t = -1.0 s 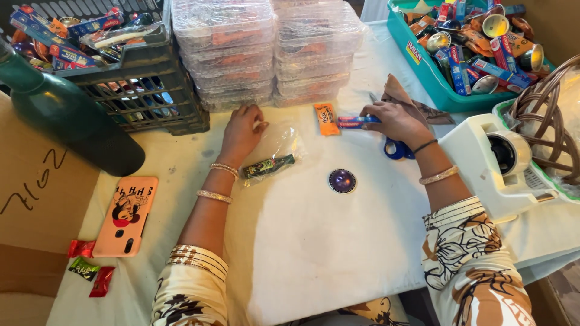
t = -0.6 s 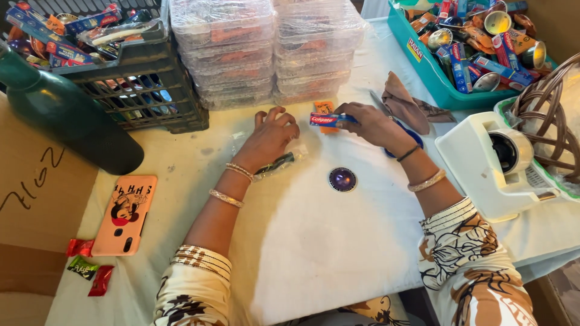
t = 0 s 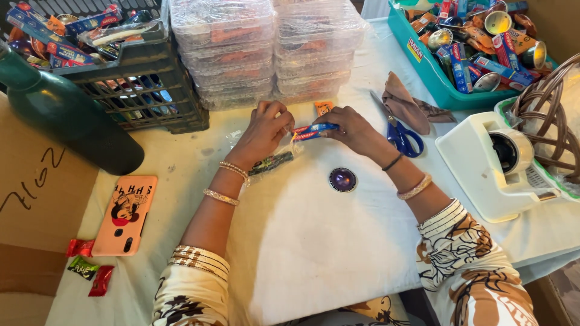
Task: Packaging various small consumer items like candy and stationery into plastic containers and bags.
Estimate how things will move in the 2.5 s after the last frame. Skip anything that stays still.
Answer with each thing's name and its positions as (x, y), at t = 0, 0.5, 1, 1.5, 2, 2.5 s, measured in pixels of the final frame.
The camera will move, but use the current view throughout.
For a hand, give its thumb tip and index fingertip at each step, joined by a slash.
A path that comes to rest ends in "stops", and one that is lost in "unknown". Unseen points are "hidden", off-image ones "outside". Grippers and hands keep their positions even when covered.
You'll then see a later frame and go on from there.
small blue and red Colgate toothpaste box: (314, 131) (290, 145) (270, 150) stops
left hand: (285, 132)/(290, 128) (281, 127)/(285, 119) (260, 128)/(259, 127) (266, 127)/(264, 127) stops
right hand: (322, 137)/(314, 124) (311, 140)/(303, 126) (310, 131)/(301, 123) (309, 131)/(298, 122) (318, 141)/(316, 127) (382, 134)/(392, 118)

